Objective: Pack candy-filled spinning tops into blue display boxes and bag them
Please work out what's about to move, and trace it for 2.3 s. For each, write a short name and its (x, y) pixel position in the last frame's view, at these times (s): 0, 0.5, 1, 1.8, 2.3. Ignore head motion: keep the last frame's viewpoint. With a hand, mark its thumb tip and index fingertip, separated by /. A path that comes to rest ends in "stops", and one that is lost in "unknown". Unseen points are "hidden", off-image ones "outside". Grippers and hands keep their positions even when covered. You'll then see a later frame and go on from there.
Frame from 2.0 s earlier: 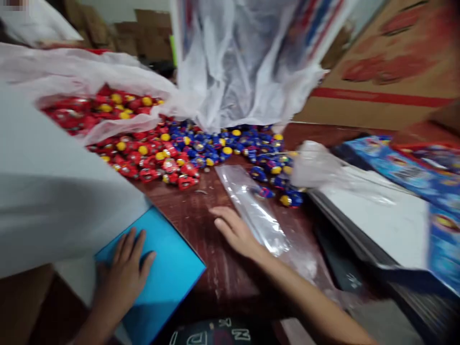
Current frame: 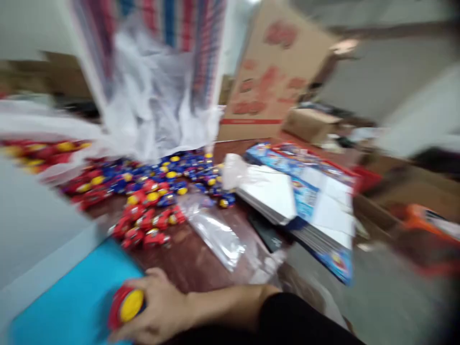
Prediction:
red spinning top with yellow cap: (128, 307) (138, 286) (151, 294) (159, 290) (154, 290)
right hand: (135, 334)/(123, 330) (132, 315)/(121, 306) (148, 318)/(136, 319) (159, 310)/(148, 317) (155, 312)/(142, 319)

